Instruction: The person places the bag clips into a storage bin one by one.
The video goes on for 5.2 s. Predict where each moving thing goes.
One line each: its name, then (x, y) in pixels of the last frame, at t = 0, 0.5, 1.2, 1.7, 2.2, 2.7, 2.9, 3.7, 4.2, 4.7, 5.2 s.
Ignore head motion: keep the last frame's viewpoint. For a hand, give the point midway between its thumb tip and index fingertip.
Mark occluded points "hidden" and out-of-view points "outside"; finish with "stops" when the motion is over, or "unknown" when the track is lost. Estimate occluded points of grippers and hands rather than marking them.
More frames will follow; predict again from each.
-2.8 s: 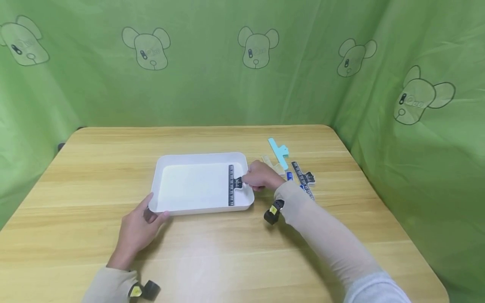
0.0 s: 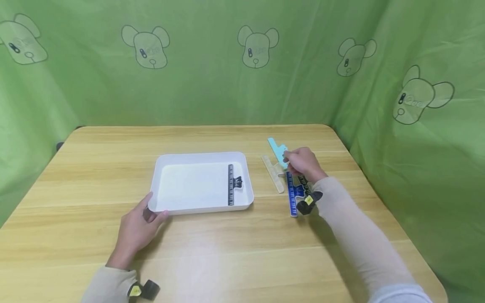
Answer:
right hand: (295, 157) (307, 161) (315, 166) (322, 169) (323, 173) (323, 176) (323, 177) (322, 180) (323, 179) (325, 176) (325, 175)

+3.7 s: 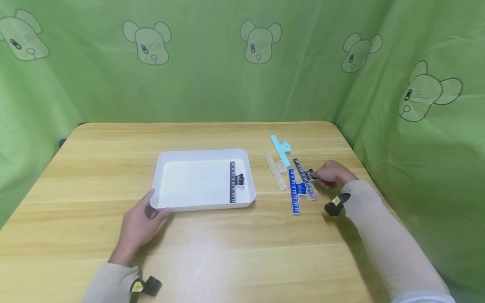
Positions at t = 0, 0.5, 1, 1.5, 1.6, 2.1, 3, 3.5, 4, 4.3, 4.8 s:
black bag clip with white markings: (306, 178) (307, 178) (308, 177) (309, 175) (309, 175) (309, 173) (308, 170) (306, 169) (304, 167) (300, 166) (296, 166)
right hand: (325, 178) (325, 177) (327, 174) (328, 173) (328, 173) (328, 170) (328, 168) (326, 167) (324, 165) (320, 164) (317, 164)

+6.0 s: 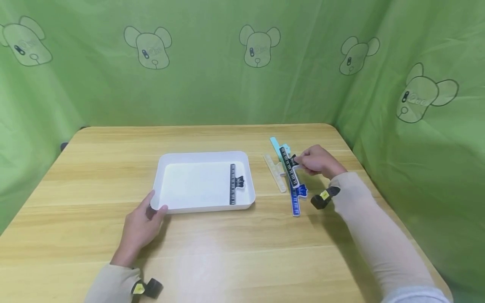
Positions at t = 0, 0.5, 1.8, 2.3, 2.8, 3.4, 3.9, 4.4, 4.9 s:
black bag clip with white markings: (290, 166) (288, 166) (281, 165) (278, 164) (277, 164) (275, 164) (272, 164) (269, 164) (267, 165)
right hand: (309, 163) (308, 163) (302, 162) (299, 162) (296, 162) (293, 160) (292, 160) (289, 159) (286, 160)

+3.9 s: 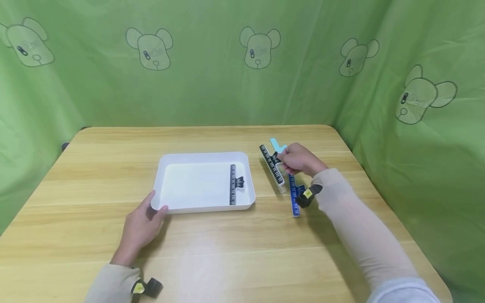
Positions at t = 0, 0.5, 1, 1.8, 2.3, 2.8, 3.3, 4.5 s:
black bag clip with white markings: (272, 164) (269, 164) (267, 166) (263, 167) (260, 167) (258, 167) (256, 166) (249, 169)
right hand: (291, 160) (289, 160) (286, 161) (281, 162) (279, 163) (276, 163) (274, 161) (265, 164)

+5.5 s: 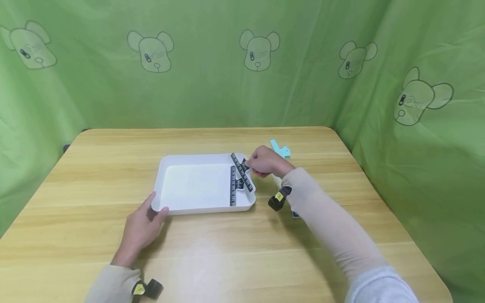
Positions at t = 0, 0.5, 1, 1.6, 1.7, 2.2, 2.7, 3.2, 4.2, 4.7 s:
black bag clip with white markings: (242, 172) (242, 173) (239, 174) (238, 175) (238, 175) (236, 176) (234, 177) (233, 177) (231, 179) (229, 180)
right hand: (260, 167) (259, 168) (258, 170) (256, 171) (255, 171) (253, 171) (252, 171) (251, 172) (248, 174) (246, 175)

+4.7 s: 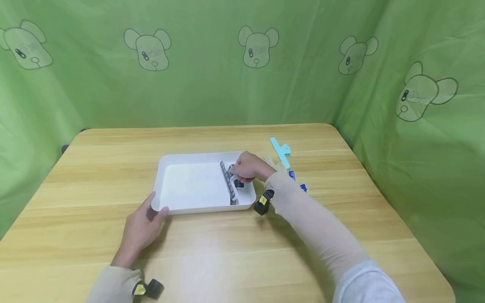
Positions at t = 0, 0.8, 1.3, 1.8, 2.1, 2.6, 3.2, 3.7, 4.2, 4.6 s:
black bag clip with white markings: (229, 179) (227, 181) (226, 182) (224, 182) (223, 182) stops
right hand: (246, 174) (244, 176) (242, 176) (242, 178) (241, 179) (241, 182) stops

